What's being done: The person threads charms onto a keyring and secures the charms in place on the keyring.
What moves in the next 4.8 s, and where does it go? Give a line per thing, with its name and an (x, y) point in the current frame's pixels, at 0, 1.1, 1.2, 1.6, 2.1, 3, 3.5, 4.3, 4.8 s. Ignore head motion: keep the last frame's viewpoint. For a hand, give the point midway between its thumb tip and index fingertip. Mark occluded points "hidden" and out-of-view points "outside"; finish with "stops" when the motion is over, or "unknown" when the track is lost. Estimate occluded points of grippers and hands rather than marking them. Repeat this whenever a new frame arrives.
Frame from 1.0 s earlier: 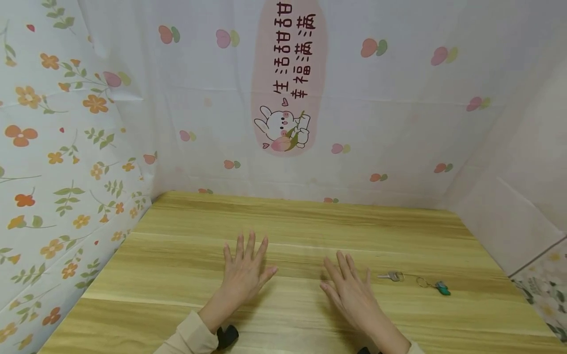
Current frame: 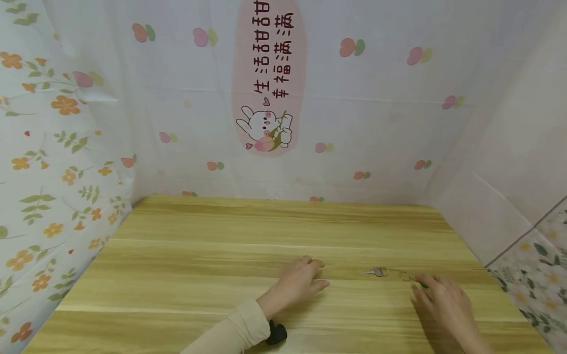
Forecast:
silver key with small ring: (377, 271) (377, 271) (377, 271) hidden hidden hidden hidden (370, 272) (362, 277)
keyring with green and blue charms: (418, 282) (408, 275) (408, 275) (408, 275) hidden hidden hidden hidden (423, 296)
left hand: (329, 276) (378, 269) (382, 268) (391, 270) (390, 271) (383, 275) (379, 273) (375, 274) (372, 274)
right hand: (419, 287) (409, 279) (409, 279) (409, 280) (408, 280) (409, 279) (406, 282) (411, 289) (408, 287)

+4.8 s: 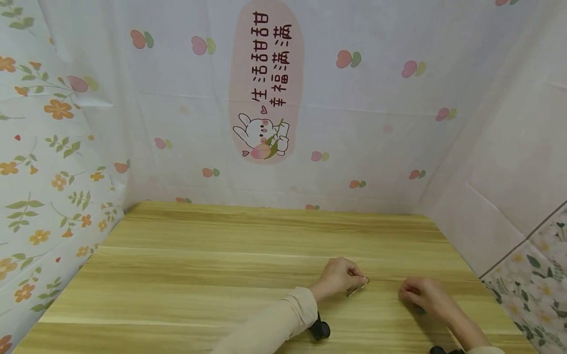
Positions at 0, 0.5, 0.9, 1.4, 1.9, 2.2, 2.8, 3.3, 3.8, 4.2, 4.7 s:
silver key with small ring: (358, 287) (358, 286) (354, 290) (354, 292) (353, 293) (352, 293) (352, 290) (353, 293) (351, 292) stops
keyring with green and blue charms: (419, 307) (369, 295) (357, 296) (360, 297) (359, 296) (357, 297) (372, 301) stops
left hand: (368, 284) (364, 283) (360, 284) (359, 285) (359, 284) (358, 283) (358, 283) (357, 285) stops
right hand: (404, 298) (381, 283) (368, 284) (366, 286) (365, 283) (366, 281) (363, 278) stops

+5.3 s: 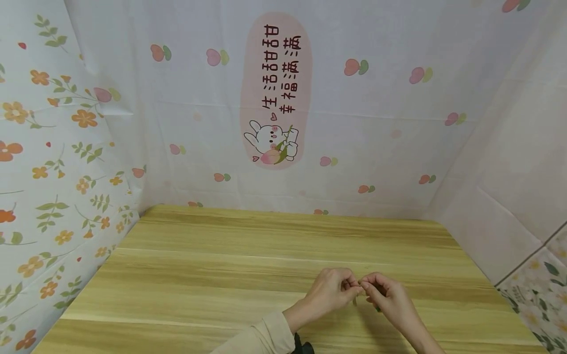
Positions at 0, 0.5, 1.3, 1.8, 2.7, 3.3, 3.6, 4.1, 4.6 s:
right hand: (365, 287) (363, 286) (359, 286) (357, 284) (355, 284) stops

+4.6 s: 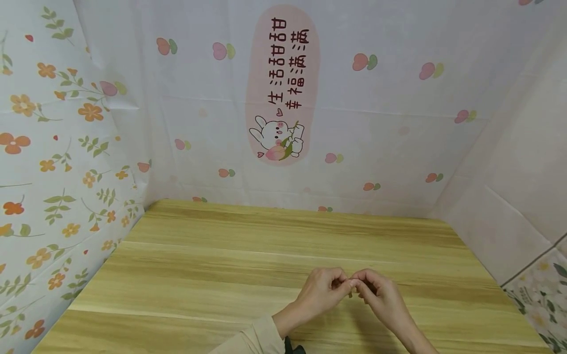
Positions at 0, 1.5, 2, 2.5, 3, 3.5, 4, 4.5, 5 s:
silver key with small ring: (350, 294) (346, 296) (345, 298) (344, 299) (347, 298) (344, 298) (346, 298) (339, 287) (322, 284)
keyring with green and blue charms: hidden hidden (366, 304) (366, 304) (366, 304) (366, 304) (366, 305) (363, 305) (355, 291)
left hand: (357, 289) (355, 290) (355, 291) (355, 290) (355, 291) (353, 290) (354, 290) (346, 275) (331, 276)
right hand: (357, 284) (356, 283) (357, 282) (356, 284) (356, 284) (355, 284) (355, 285) (350, 283) (344, 293)

